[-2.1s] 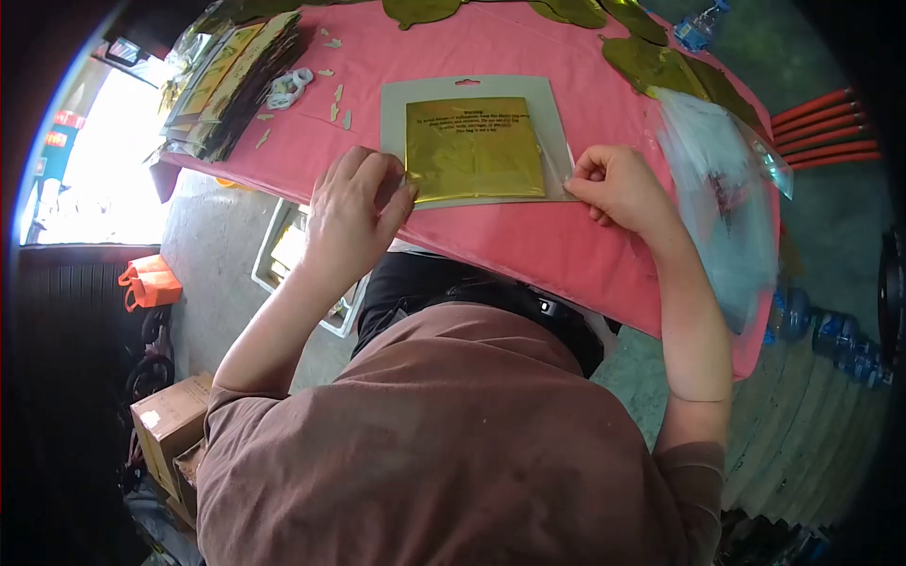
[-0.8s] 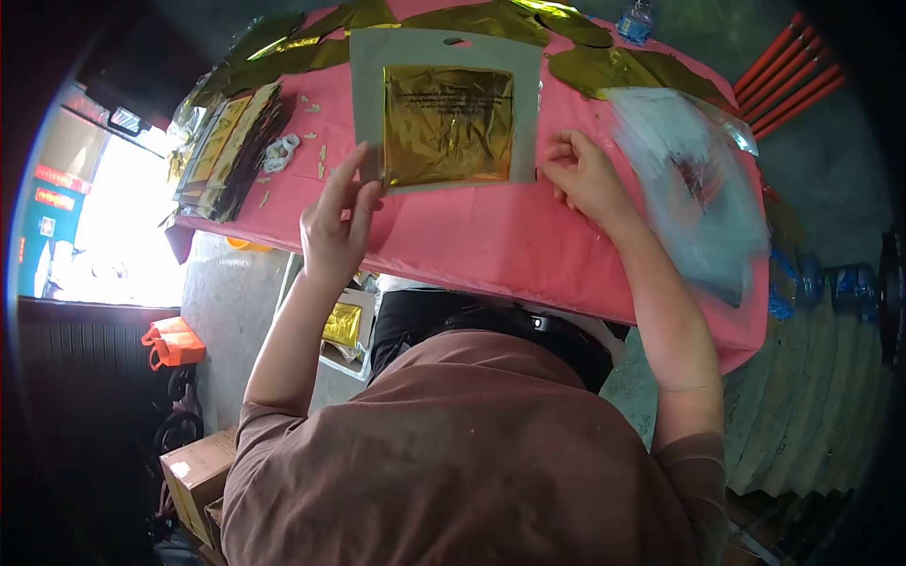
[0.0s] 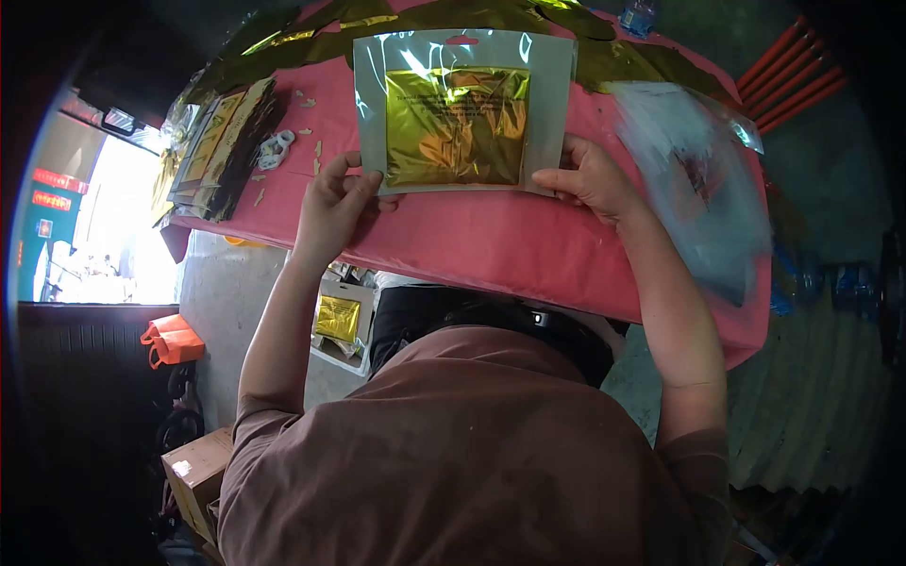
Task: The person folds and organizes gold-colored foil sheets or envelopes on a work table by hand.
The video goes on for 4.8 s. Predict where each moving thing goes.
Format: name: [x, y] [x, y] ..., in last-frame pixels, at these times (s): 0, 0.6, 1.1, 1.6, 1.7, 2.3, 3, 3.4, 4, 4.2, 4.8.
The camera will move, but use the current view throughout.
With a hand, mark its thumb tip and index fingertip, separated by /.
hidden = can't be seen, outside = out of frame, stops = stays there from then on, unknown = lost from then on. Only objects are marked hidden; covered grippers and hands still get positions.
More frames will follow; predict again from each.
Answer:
packaged gold foil with grey hang card: [459, 119] [461, 126] [466, 125] [465, 122] [465, 122] [475, 116] [464, 111] [275, 169] [325, 320] [322, 262] [322, 262]
left hand: [374, 174]/[382, 164] [376, 176]/[381, 167] [379, 179]/[386, 167] [382, 180]/[383, 172] [383, 181]/[383, 175] [380, 103]/[389, 99] [350, 120]/[359, 102] [232, 219]/[238, 207] [307, 333]/[312, 323] [302, 282]/[311, 282] [361, 299]/[363, 292]
right hand: [535, 174]/[529, 153] [535, 179]/[525, 160] [545, 166]/[529, 161] [541, 163]/[534, 156] [541, 164]/[534, 155] [551, 158]/[542, 145] [547, 160]/[534, 145] [419, 235]/[394, 214] [476, 169]/[464, 164] [477, 169]/[465, 166] [448, 176]/[440, 165]

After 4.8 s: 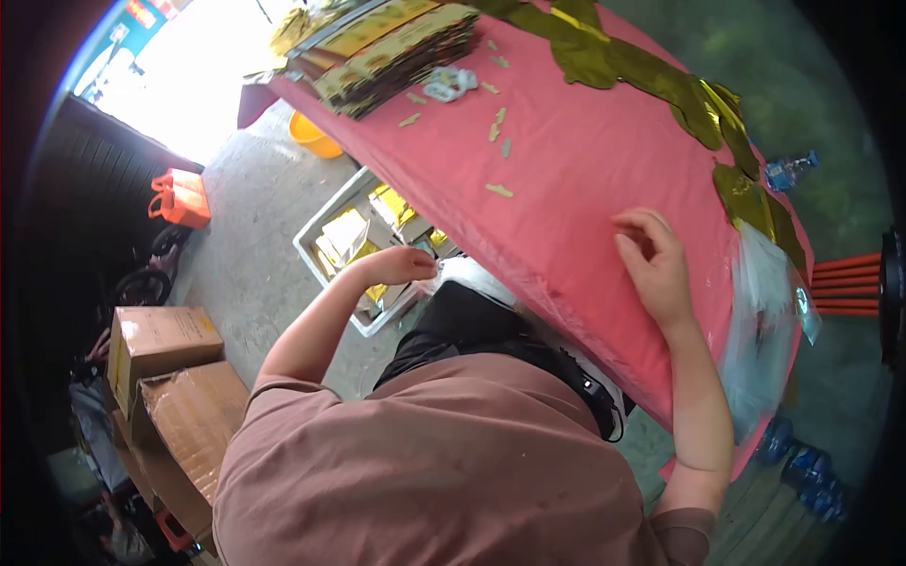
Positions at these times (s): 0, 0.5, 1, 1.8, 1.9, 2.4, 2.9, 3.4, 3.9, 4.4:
gold foil letter A balloon: [563, 31] [559, 23] [560, 24] hidden hidden hidden [626, 137] [590, 190] [600, 186] [607, 183]
left hand: [433, 275]/[433, 268] [584, 83]/[585, 71] [580, 64]/[569, 67] unknown
right hand: [624, 235]/[621, 220] [603, 185]/[610, 163] [606, 102]/[616, 80] unknown

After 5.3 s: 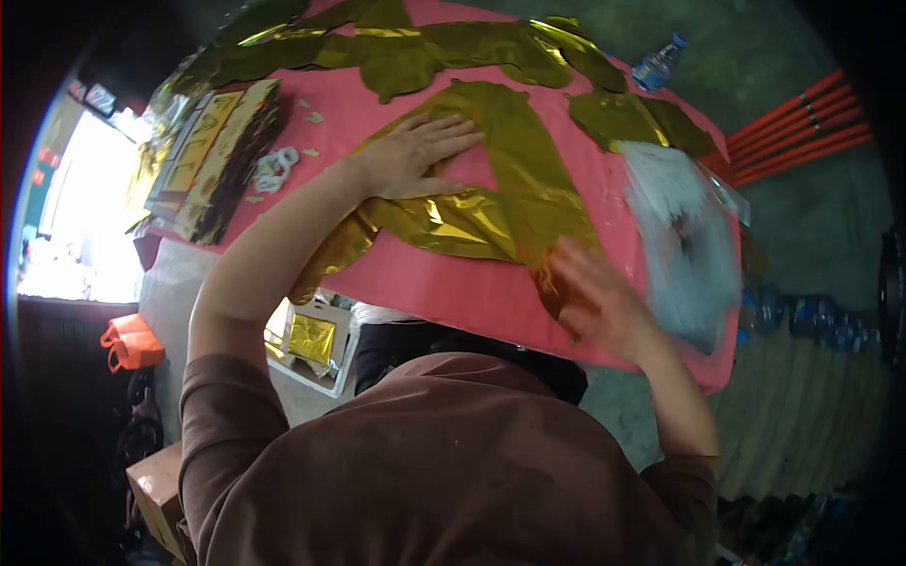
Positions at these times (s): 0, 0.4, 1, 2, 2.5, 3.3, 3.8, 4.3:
gold foil letter A balloon: [460, 184] [476, 184] [491, 177] stops
left hand: [459, 189]/[478, 135] [458, 187]/[477, 135] [472, 177]/[491, 133] [483, 196]/[496, 152] [485, 190]/[493, 149] unknown
right hand: [561, 322]/[547, 266] [587, 237]/[602, 197] [649, 406]/[654, 396] [672, 339]/[674, 338] [701, 369]/[710, 352] [757, 184]/[756, 182] [750, 186]/[754, 158] [710, 174]/[714, 180]

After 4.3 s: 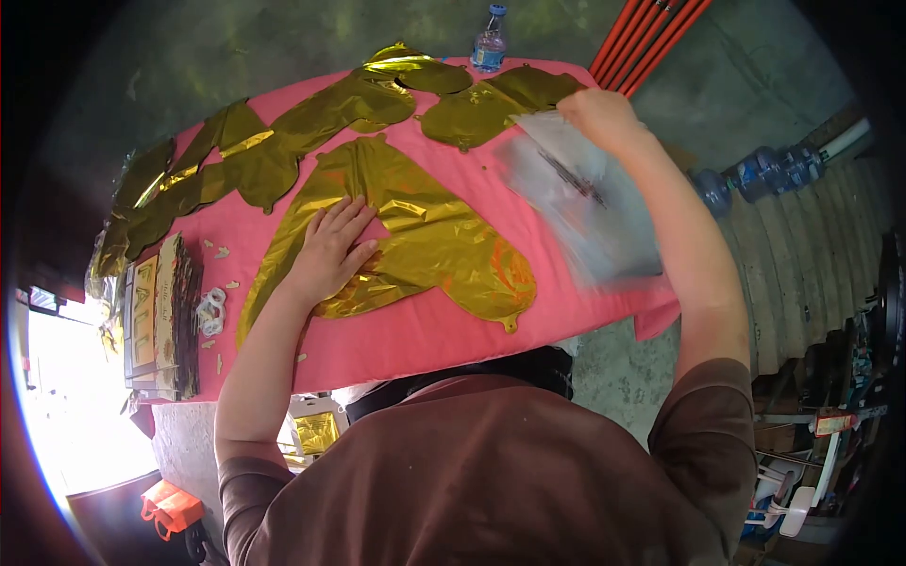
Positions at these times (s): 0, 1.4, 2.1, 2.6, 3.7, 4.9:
gold foil letter A balloon: [389, 226] [389, 226] [389, 226] [389, 226] [352, 232] [331, 247]
right hand: [572, 119]/[579, 121] [640, 174]/[665, 135] [623, 96]/[617, 91] [598, 117]/[593, 101] [337, 133]/[336, 132] [339, 120]/[358, 116]

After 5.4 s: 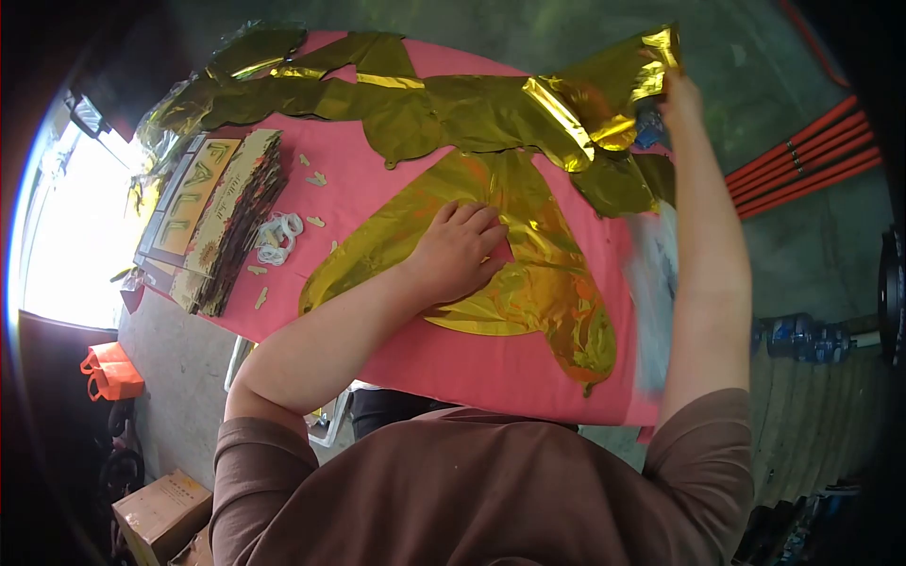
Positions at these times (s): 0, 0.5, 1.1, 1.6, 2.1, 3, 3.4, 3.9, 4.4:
gold foil letter L balloon: [609, 88] [722, 80] [516, 277] [501, 304] [482, 299] [489, 291] [480, 300] [495, 289] [498, 283]
left hand: [497, 262]/[501, 229] [502, 276]/[505, 243] [440, 299]/[448, 252] [448, 306]/[447, 266] [425, 306]/[431, 267] [446, 394]/[459, 376] [475, 243]/[479, 233] [499, 230]/[494, 212] [496, 228]/[493, 210]
right hand: [662, 65]/[661, 66] [733, 88]/[722, 78] [516, 355]/[486, 338] [521, 305]/[499, 272] [475, 284]/[485, 231] [474, 287]/[485, 234] [473, 300]/[484, 243] [538, 228]/[533, 214] [546, 240]/[581, 212]

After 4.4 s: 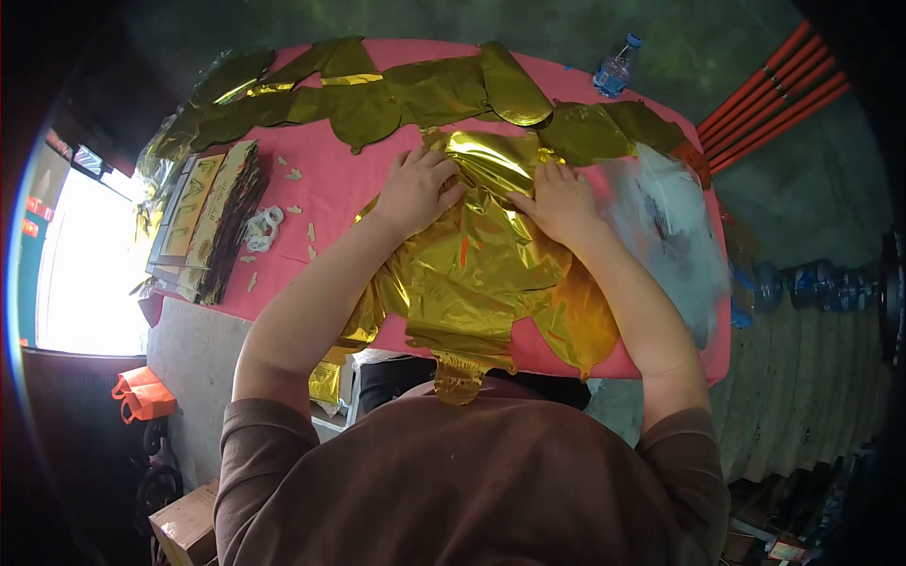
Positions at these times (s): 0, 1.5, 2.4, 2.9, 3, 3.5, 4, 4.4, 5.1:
gold foil letter L balloon: [606, 130] [624, 117] [623, 116] stops
right hand: [513, 193]/[548, 162] [595, 120]/[602, 104] [584, 137]/[591, 135] [573, 132]/[579, 131] [574, 129]/[582, 129] [575, 116]/[591, 123] [574, 121]/[585, 125] [569, 124]/[578, 111] [568, 124]/[581, 123]

